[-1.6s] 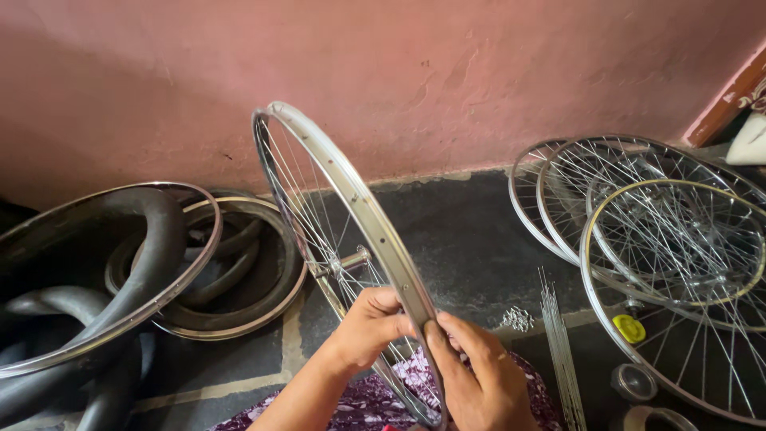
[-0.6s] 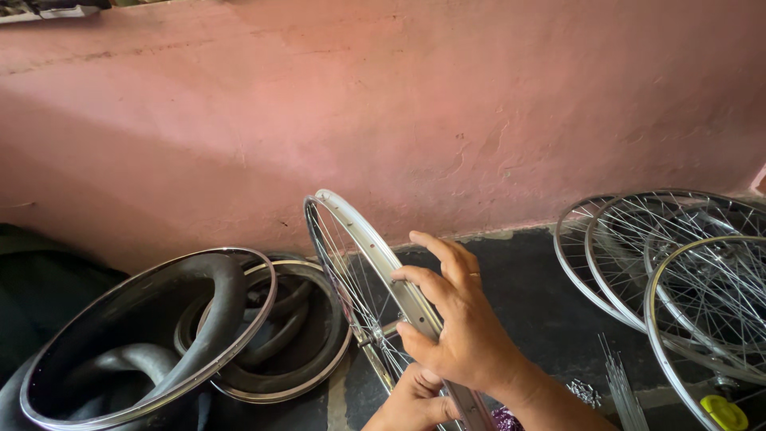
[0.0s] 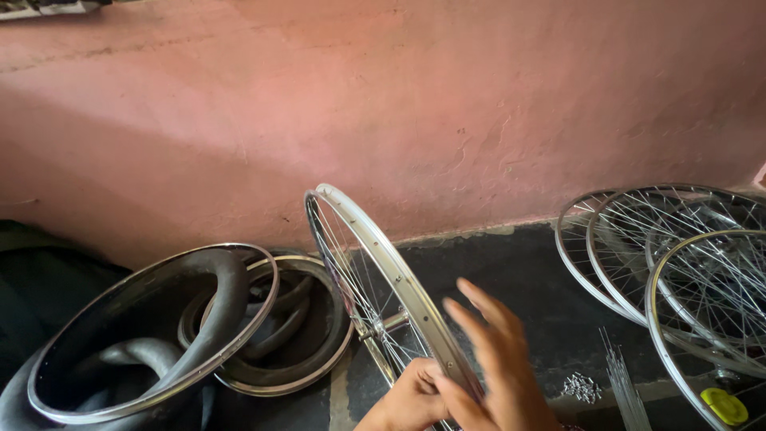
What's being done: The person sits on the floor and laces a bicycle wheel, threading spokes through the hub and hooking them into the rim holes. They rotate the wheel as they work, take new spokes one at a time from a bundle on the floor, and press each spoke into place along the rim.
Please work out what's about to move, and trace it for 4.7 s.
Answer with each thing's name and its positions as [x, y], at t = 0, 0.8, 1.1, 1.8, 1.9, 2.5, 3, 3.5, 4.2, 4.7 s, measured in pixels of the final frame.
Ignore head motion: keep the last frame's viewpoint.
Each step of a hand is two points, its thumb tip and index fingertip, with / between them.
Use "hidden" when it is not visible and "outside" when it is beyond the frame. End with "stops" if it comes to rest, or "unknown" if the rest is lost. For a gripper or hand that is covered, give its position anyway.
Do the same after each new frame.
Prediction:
partly laced silver bicycle wheel: [385, 324] [387, 325] [388, 327] [388, 324] [386, 326] [389, 325] [392, 325] [390, 321] [371, 315] [382, 319]
left hand: [464, 399]/[475, 385] [463, 403]/[478, 402] [469, 406]/[480, 404] [472, 405]/[484, 419] [469, 403]/[481, 415] [472, 399]/[484, 404] [474, 399]/[489, 408] [459, 393]/[469, 394] [383, 388]/[347, 331] [399, 391]/[388, 355]
right hand: [448, 376]/[461, 310] outside/[506, 421] outside/[505, 424] outside/[504, 423] outside/[502, 422] outside/[501, 418] outside/[502, 418] outside/[451, 391] [409, 428]/[404, 397] [408, 274]/[404, 243]

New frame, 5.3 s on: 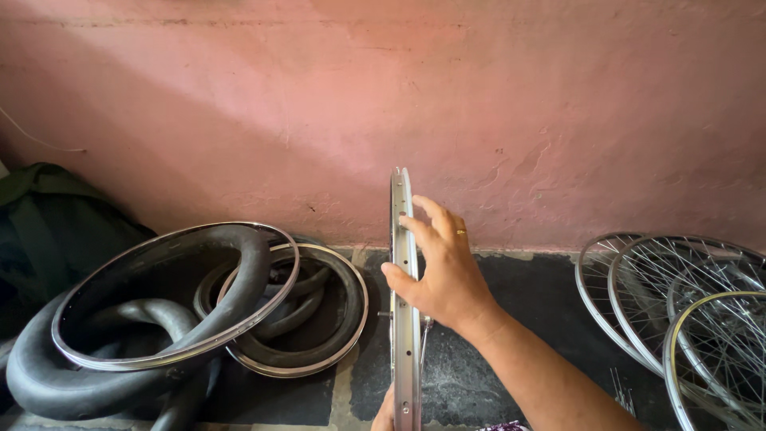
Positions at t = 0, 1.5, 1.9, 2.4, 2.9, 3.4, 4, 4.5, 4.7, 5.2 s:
partly laced silver bicycle wheel: [405, 314] [425, 304] [418, 318] [437, 325] [431, 319] [427, 313] [431, 313] [431, 314] [431, 314] [445, 320]
thin steel spoke: hidden hidden hidden hidden [584, 353] [535, 340] [511, 335] [511, 336] [510, 336] [486, 329]
left hand: [427, 386]/[420, 352] [355, 397]/[341, 333] outside/[325, 369] [336, 426]/[332, 356] [325, 409]/[320, 329] [324, 393]/[311, 332] [325, 402]/[316, 333] [328, 400]/[310, 328] [327, 400]/[310, 332] [355, 406]/[343, 338]
right hand: [388, 269]/[403, 219] outside outside outside [604, 389]/[592, 364] [586, 355]/[567, 349] [559, 347]/[543, 343] [559, 345]/[543, 342] [555, 346]/[541, 342] [526, 331]/[519, 332]

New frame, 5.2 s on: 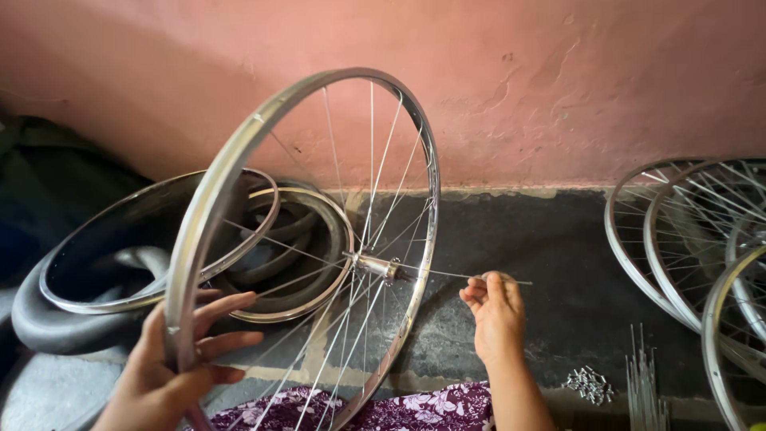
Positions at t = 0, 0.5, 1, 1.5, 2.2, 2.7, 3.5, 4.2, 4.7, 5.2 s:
partly laced silver bicycle wheel: [361, 262] [346, 276] [338, 276] [349, 276] [338, 271] [335, 271] [334, 270] [334, 274] [319, 283] [330, 296]
thin steel spoke: [448, 274] [396, 270] [354, 279] [345, 282] [244, 277] [243, 283] [247, 269] hidden hidden hidden
left hand: [212, 368]/[200, 284] [213, 394]/[221, 306] [175, 315]/[231, 296] [273, 264]/[289, 257] [204, 272]/[198, 261] [194, 291]/[190, 281] [222, 252]/[231, 242] [162, 376]/[196, 354] [179, 336]/[209, 270] [147, 353]/[198, 289]
right hand: [497, 277]/[489, 278] [446, 267]/[441, 267] [371, 280]/[391, 259] [369, 285]/[403, 262] [359, 282]/[370, 268] [355, 281]/[366, 268] [355, 279]/[365, 266] [361, 287]/[356, 275] [368, 285]/[361, 274] [498, 367]/[509, 343]

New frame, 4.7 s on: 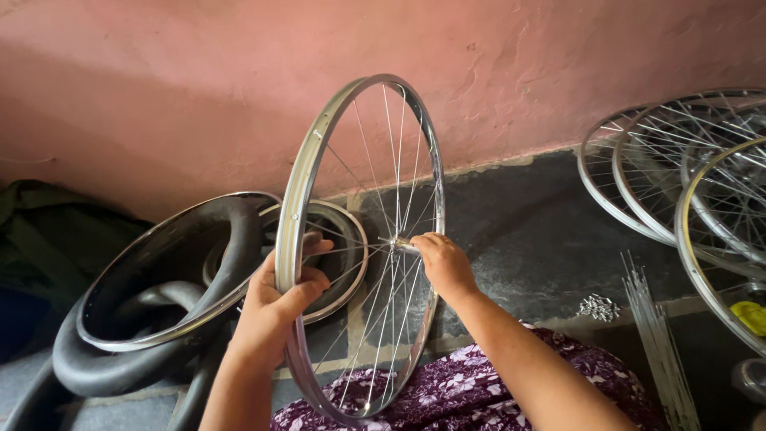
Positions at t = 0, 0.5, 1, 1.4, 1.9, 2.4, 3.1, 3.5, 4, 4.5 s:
partly laced silver bicycle wheel: [393, 243] [415, 243] [423, 235] [433, 226] [406, 231] [427, 238] [434, 238] [416, 245] [411, 246] [405, 245]
small silver spoke nipple: hidden hidden hidden hidden hidden hidden hidden hidden [521, 288] [475, 267]
left hand: [319, 288]/[318, 241] [303, 301]/[311, 258] [308, 297]/[316, 254] [338, 288]/[351, 252] [388, 286]/[390, 269] [462, 306]/[483, 284] [491, 285]/[498, 283] [477, 273]/[487, 273] [471, 273]/[482, 271] [470, 270]/[480, 265]
right hand: [421, 246]/[413, 238] [538, 292]/[542, 272] [620, 298]/[627, 292] [627, 301]/[634, 303] [559, 350]/[552, 346] [488, 412]/[486, 406] [495, 417]/[494, 411] [513, 404]/[517, 400] [534, 291]/[531, 277] [488, 279]/[482, 264]

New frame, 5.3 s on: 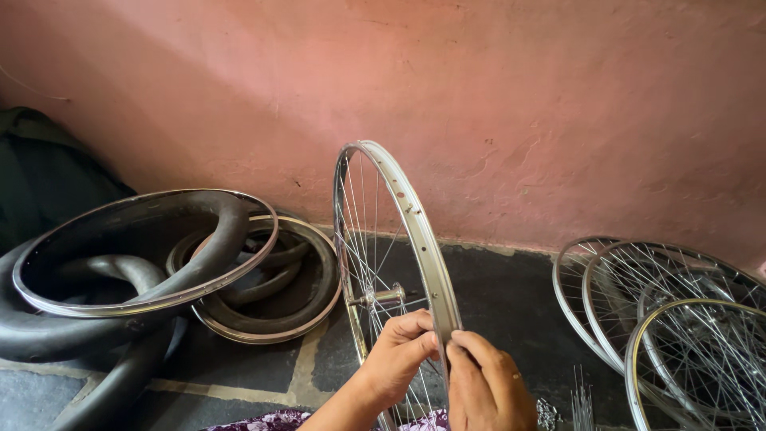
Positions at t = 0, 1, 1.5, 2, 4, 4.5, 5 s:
partly laced silver bicycle wheel: [383, 296] [375, 295] [382, 301] [385, 300] hidden [367, 285] [355, 287]
small silver spoke nipple: [448, 341] [443, 352] [441, 357] [437, 358] hidden hidden hidden
left hand: [440, 339]/[447, 339] [437, 347]/[450, 347] [432, 354]/[441, 352] [431, 356]/[440, 350] unknown
right hand: [454, 362]/[453, 347] [395, 263]/[402, 208] outside/[464, 409] outside/[453, 420] [400, 303]/[432, 256] [348, 191]/[354, 143] [348, 163]/[360, 122]

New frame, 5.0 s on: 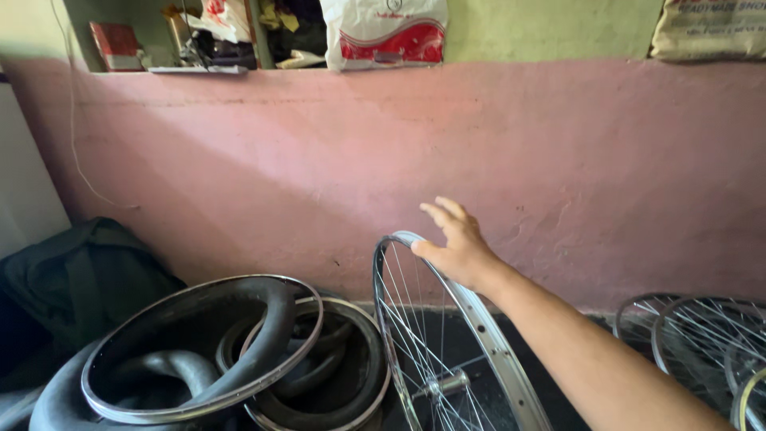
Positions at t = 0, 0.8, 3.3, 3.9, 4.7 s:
partly laced silver bicycle wheel: [445, 383] [450, 391] [421, 366] [438, 357] [437, 373]
left hand: outside outside [405, 409]/[404, 403] [408, 393]/[368, 319] outside/[358, 367]
right hand: [417, 248]/[423, 208] outside outside outside outside

